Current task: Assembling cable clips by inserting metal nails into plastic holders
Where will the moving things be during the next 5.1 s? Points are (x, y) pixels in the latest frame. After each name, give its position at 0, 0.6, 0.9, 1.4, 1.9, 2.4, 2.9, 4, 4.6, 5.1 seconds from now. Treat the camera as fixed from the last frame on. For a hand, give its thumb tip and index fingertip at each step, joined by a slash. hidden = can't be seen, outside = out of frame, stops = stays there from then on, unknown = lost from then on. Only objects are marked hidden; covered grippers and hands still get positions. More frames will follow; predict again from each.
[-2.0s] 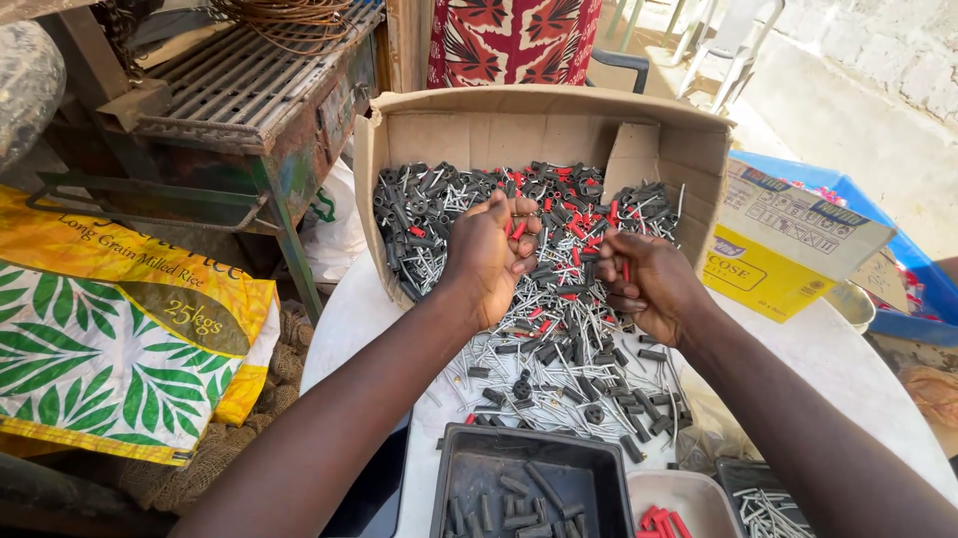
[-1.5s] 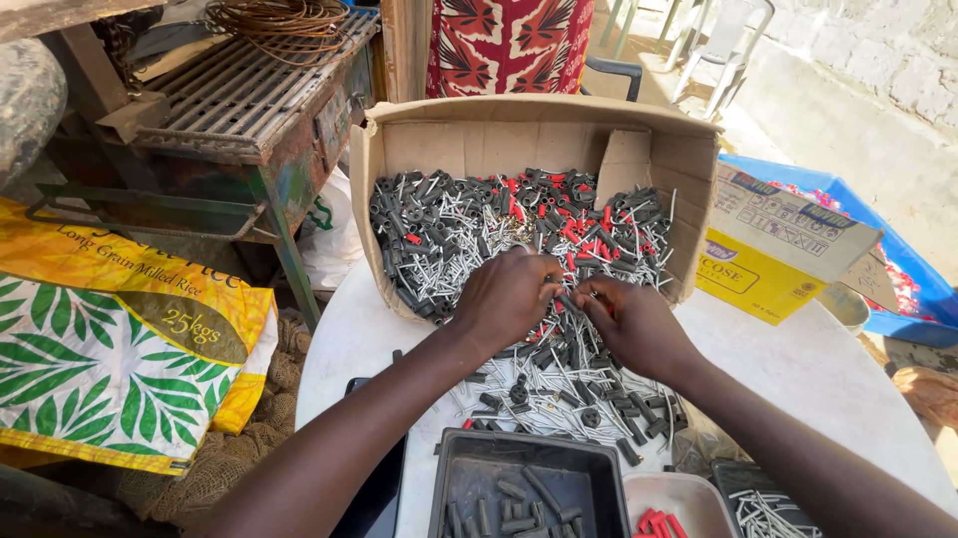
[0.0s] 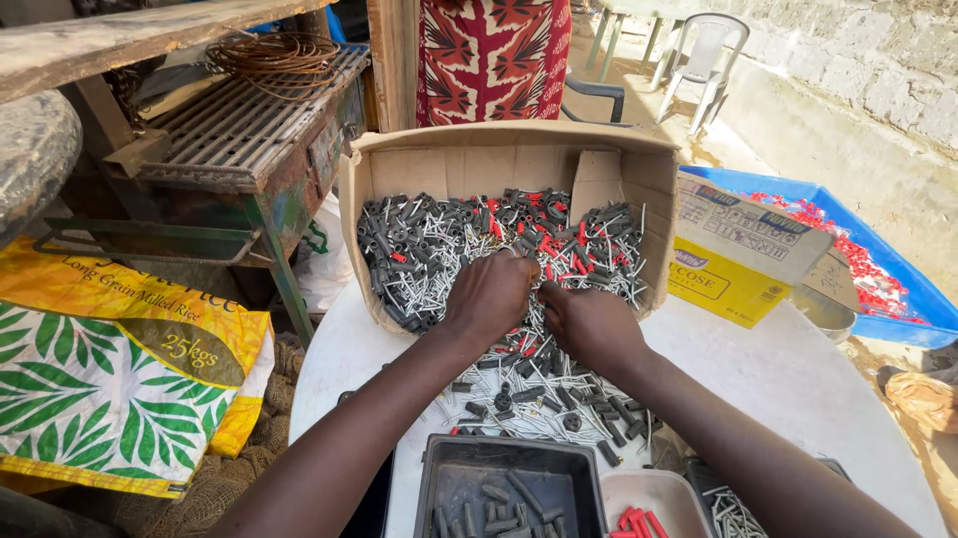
bunch of red plastic sleeves: hidden hidden hidden (531, 296) (523, 317) hidden hidden hidden hidden hidden
bunch of red plastic sleeves: hidden (577, 306) (597, 304) (557, 309) (563, 312) (568, 318) (594, 296) hidden hidden hidden
left hand: (523, 280)/(526, 289) (524, 280)/(525, 292) (526, 284)/(531, 292) (537, 304)/(534, 305) (528, 319)/(530, 324) (547, 328)/(540, 336) (552, 328)/(546, 335) (593, 339)/(597, 360) (643, 517)/(659, 476) (509, 359)/(519, 353)
right hand: (552, 313)/(545, 296) (560, 314)/(559, 309) (580, 302)/(571, 304) (564, 309)/(554, 299) (563, 325)/(553, 301) (563, 324)/(564, 318) (580, 307)/(569, 301) (632, 355)/(630, 375) outside/(670, 518) outside/(680, 521)

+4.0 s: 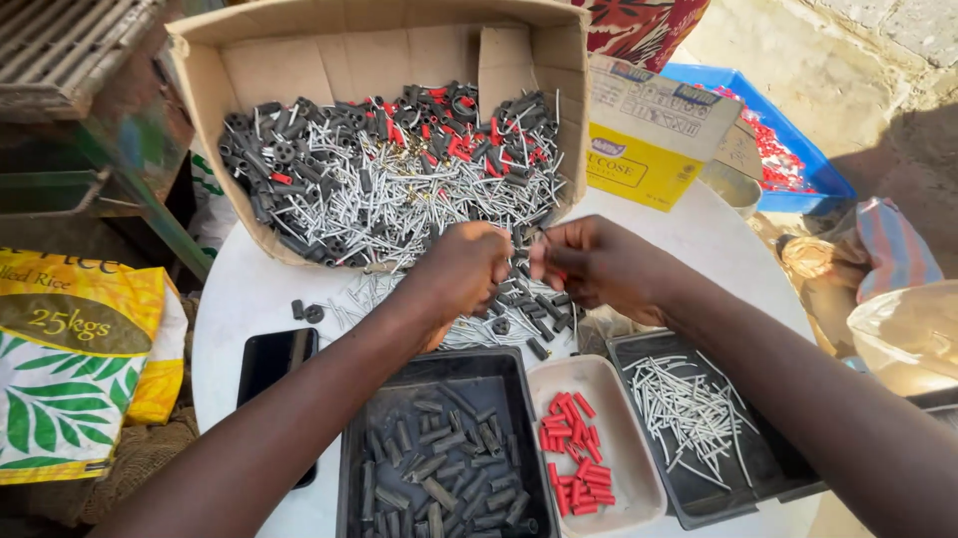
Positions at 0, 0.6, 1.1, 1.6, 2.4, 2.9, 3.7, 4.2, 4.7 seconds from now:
bunch of black plastic holders: hidden hidden hidden hidden (498, 251) (490, 258) (477, 269) (538, 233) (521, 271)
left hand: (500, 240)/(506, 262) (556, 407)/(574, 365) (421, 275)/(431, 267) (434, 293)/(442, 265) (419, 231)/(435, 224) (439, 239)/(439, 253) (453, 288)/(432, 290) (468, 282)/(453, 283) (431, 220)/(434, 270)
right hand: (542, 251)/(541, 272) (616, 413)/(588, 401) (613, 420)/(605, 398) (478, 295)/(469, 287) (479, 255)/(482, 258) (505, 234)/(499, 236) (470, 284)/(476, 268) (529, 214)/(516, 215) (463, 262)/(493, 285)

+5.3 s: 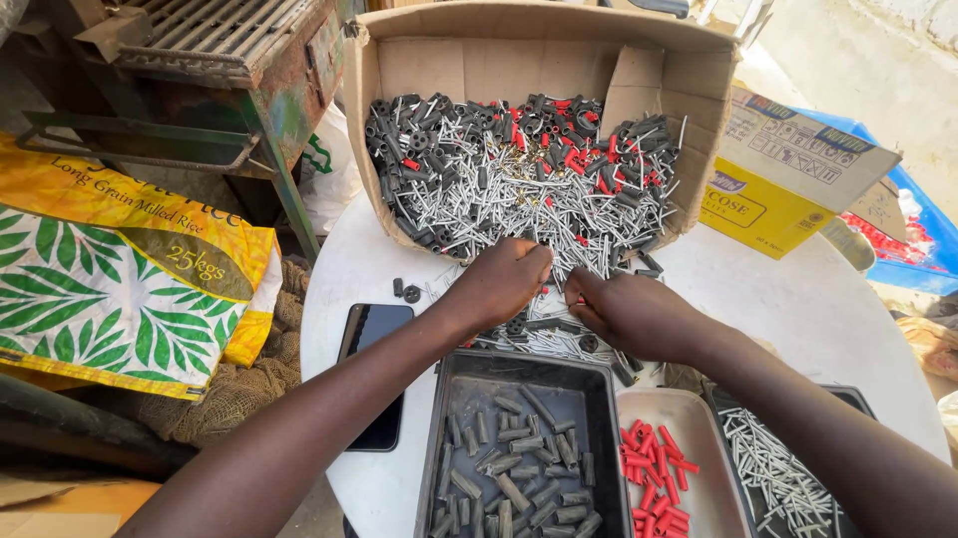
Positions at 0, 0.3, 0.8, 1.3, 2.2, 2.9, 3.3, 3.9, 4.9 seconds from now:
bunch of black plastic holders: (612, 349) (596, 379) hidden hidden hidden hidden hidden hidden hidden
left hand: (548, 251)/(541, 290) (541, 311)/(531, 343) (544, 395)/(523, 406) (548, 388)/(534, 400) (548, 324)/(541, 316) (570, 285)/(562, 297) (568, 292)/(555, 307) (554, 292)/(548, 308) (525, 343)/(527, 348)
right hand: (580, 311)/(579, 296) (581, 396)/(576, 399) (625, 315)/(619, 322) (600, 346)/(594, 342) (580, 322)/(588, 317) (602, 310)/(612, 309) (630, 285)/(632, 292) (620, 335)/(611, 282) (587, 366)/(580, 367)

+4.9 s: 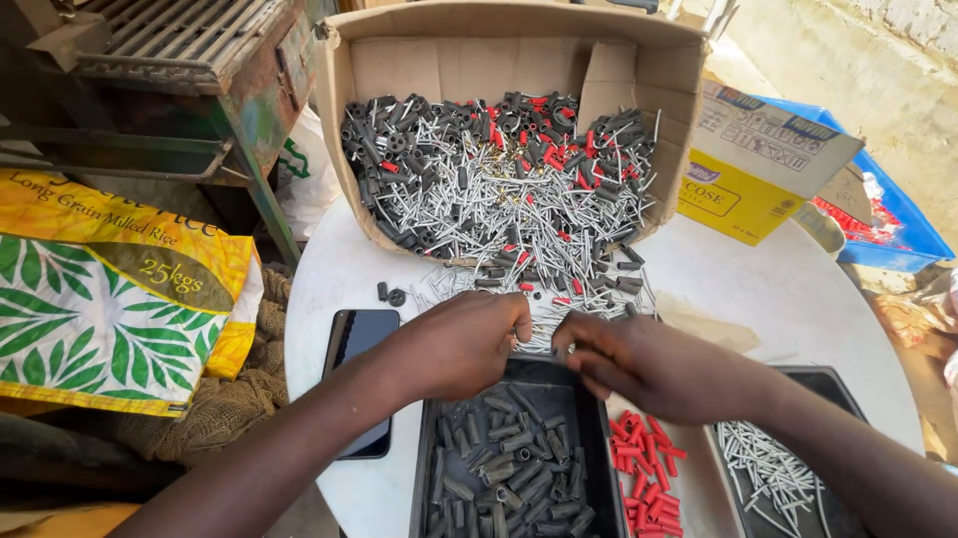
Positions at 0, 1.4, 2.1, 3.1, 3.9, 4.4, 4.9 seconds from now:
handful of black plastic holders: hidden (657, 243) (659, 244) (589, 327) hidden hidden hidden
handful of black plastic holders: hidden hidden hidden hidden hidden (470, 236) (460, 290)
left hand: (510, 336)/(512, 340) (516, 338)/(505, 352) (520, 342)/(506, 355) (514, 322)/(505, 328) (524, 321)/(523, 306) (478, 217)/(489, 224) (489, 305)/(477, 313)
right hand: (572, 356)/(565, 357) (668, 249)/(632, 256) (669, 251)/(632, 261) (596, 338)/(599, 335) (578, 311)/(581, 316) (515, 321)/(506, 305) (532, 252)/(530, 243)

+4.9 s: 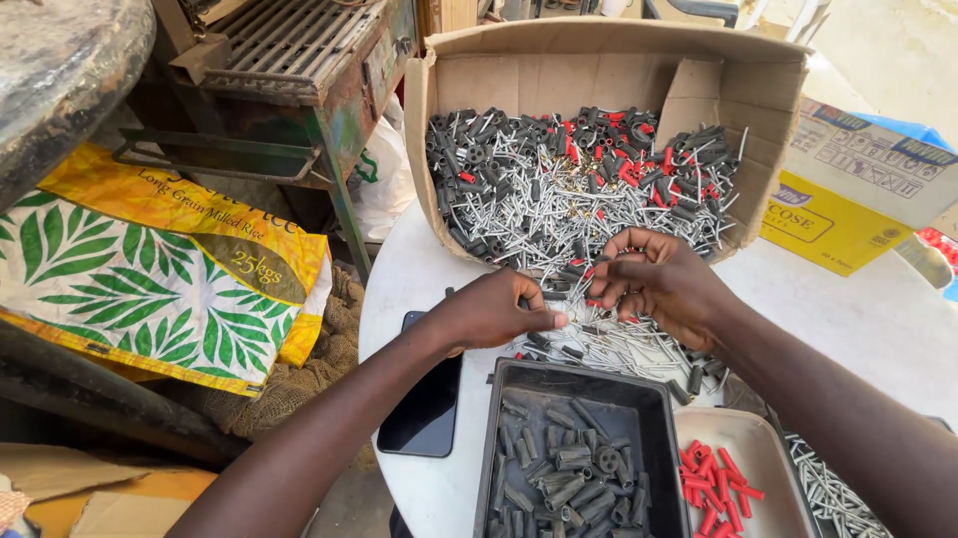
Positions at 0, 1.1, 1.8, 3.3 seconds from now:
left hand: (554, 321)/(541, 328) (521, 317)/(512, 321) (532, 294)/(524, 311) (458, 313)/(450, 302)
right hand: (600, 271)/(598, 262) (560, 310)/(560, 285) (559, 305)/(572, 301) (601, 282)/(604, 298)

